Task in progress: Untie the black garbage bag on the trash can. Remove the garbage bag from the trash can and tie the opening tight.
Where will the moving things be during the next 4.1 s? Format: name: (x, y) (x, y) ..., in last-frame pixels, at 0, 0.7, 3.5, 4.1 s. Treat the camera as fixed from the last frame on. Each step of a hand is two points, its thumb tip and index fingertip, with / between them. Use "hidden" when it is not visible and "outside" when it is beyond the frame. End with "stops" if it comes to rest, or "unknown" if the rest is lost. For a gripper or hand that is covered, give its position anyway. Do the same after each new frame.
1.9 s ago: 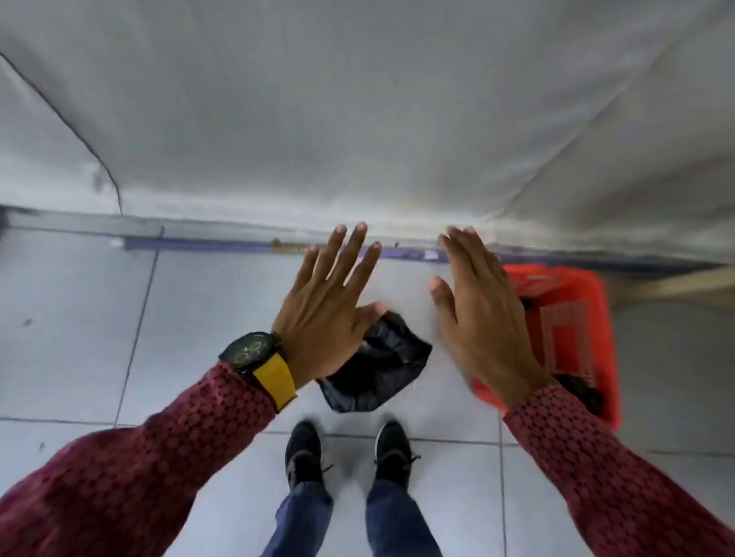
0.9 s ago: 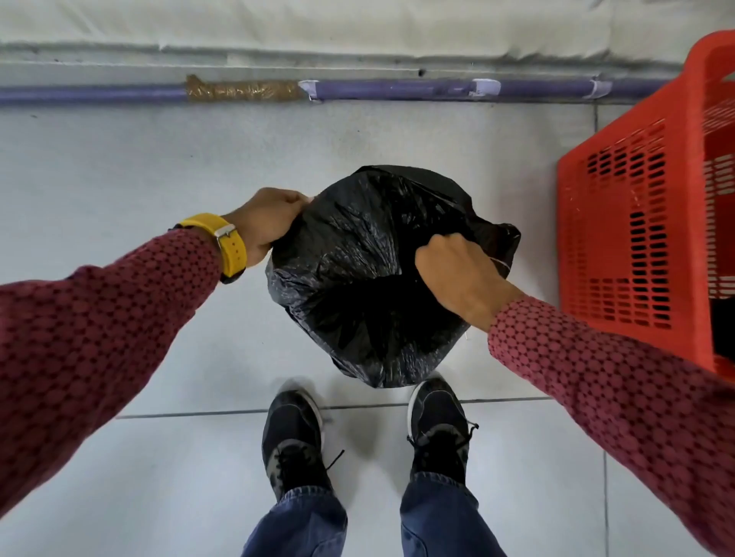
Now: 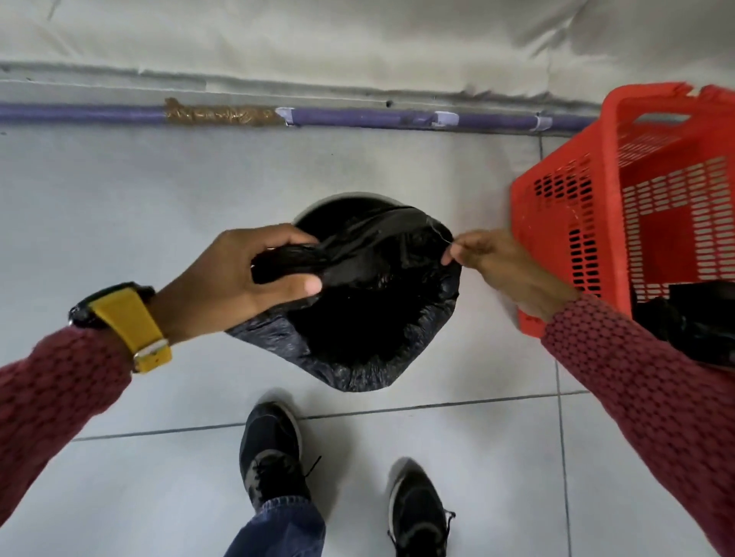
black garbage bag: (356, 299) (366, 317) (350, 312) (324, 258)
left hand: (319, 283)/(327, 252) (258, 358)/(257, 344) (361, 240)/(376, 228) (334, 197)/(341, 174)
right hand: (447, 250)/(442, 262) (468, 259)/(463, 265) (397, 227)/(393, 256) (424, 211)/(419, 239)

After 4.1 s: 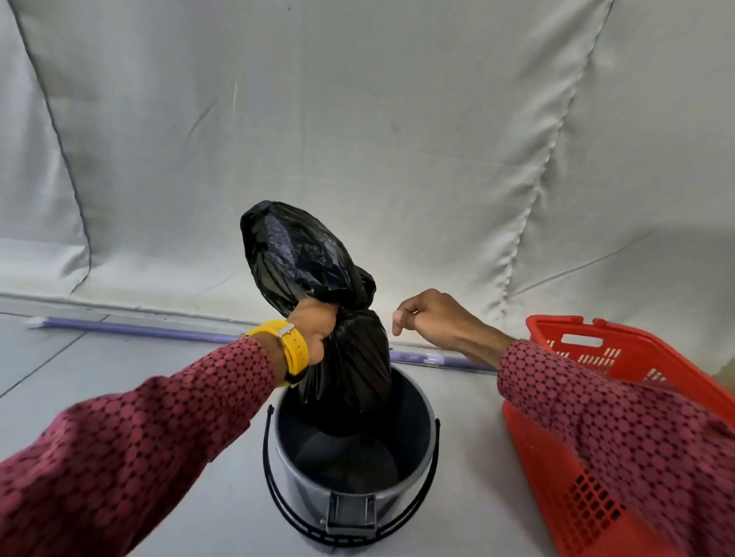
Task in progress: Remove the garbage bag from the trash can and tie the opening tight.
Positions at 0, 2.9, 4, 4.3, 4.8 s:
black garbage bag: (331, 319) (458, 128) (372, 144) (414, 5) (355, 134)
thin wire twist tie: hidden hidden hidden (490, 56) (478, 84)
left hand: (342, 305)/(348, 305) outside (392, 61)/(397, 57) (451, 84)/(433, 63) (399, 82)/(396, 61)
right hand: (397, 315)/(395, 335) (409, 140)/(389, 135) (460, 153)/(466, 152) (450, 108)/(459, 112) (450, 174)/(447, 175)

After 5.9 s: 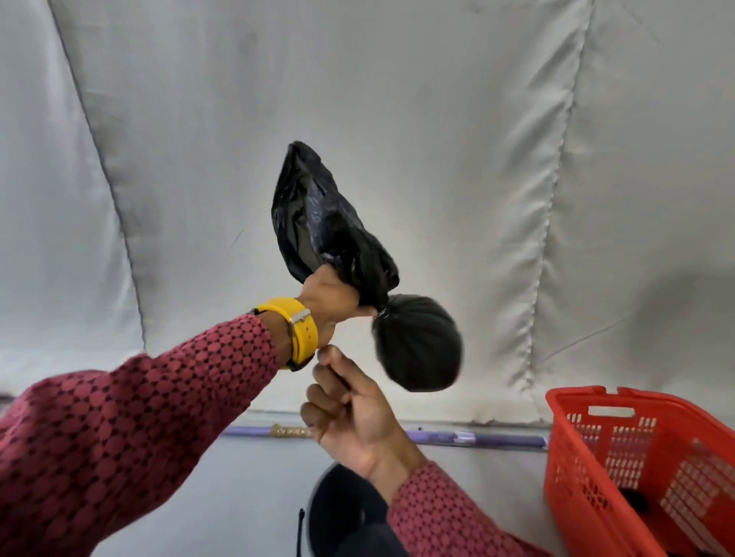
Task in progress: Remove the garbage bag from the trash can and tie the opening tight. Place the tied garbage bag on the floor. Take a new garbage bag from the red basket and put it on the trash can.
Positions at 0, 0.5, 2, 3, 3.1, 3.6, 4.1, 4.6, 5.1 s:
black garbage bag: (367, 281) (259, 393) hidden (222, 504) stops
black garbage bag: hidden hidden outside (427, 442) (404, 422) (380, 419) (389, 414) (370, 501) (374, 552)
thin wire twist tie: (380, 312) (233, 391) hidden hidden hidden hidden hidden hidden hidden
left hand: (366, 300)/(371, 281) (212, 364)/(232, 355) (614, 460)/(620, 464) (373, 449)/(359, 452) (379, 406)/(382, 431) (323, 432)/(327, 431) (303, 407)/(313, 415) (303, 522)/(302, 517) outside/(286, 543)
right hand: (320, 355)/(322, 367) (273, 375)/(275, 389) outside (421, 424)/(418, 436) (405, 410)/(415, 438) (426, 432)/(426, 422) (467, 412)/(443, 404) (453, 518)/(444, 501) outside/(461, 523)

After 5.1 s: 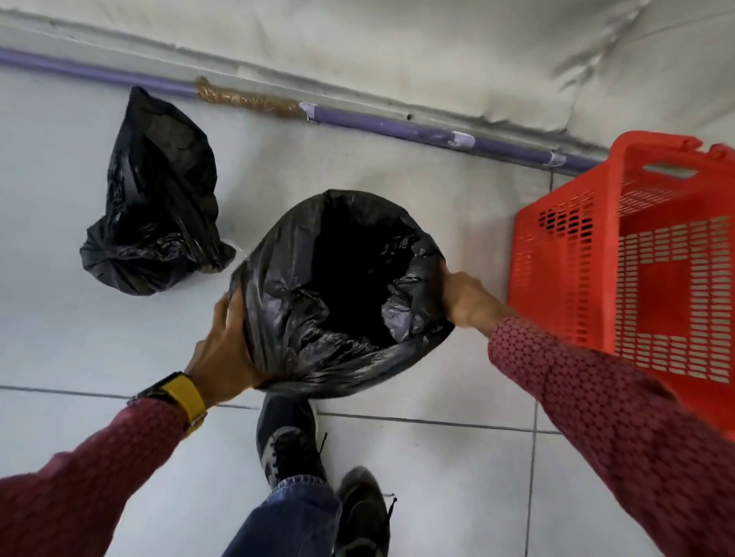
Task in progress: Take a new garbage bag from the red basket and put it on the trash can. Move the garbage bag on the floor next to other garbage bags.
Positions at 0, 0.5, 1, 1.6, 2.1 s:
black garbage bag: (157, 201) (157, 201) (157, 201) outside outside
left hand: (287, 377)/(243, 277) (234, 288)/(223, 260) outside outside outside
right hand: (441, 297)/(434, 255) (446, 256)/(441, 216) (82, 252)/(141, 177) outside outside

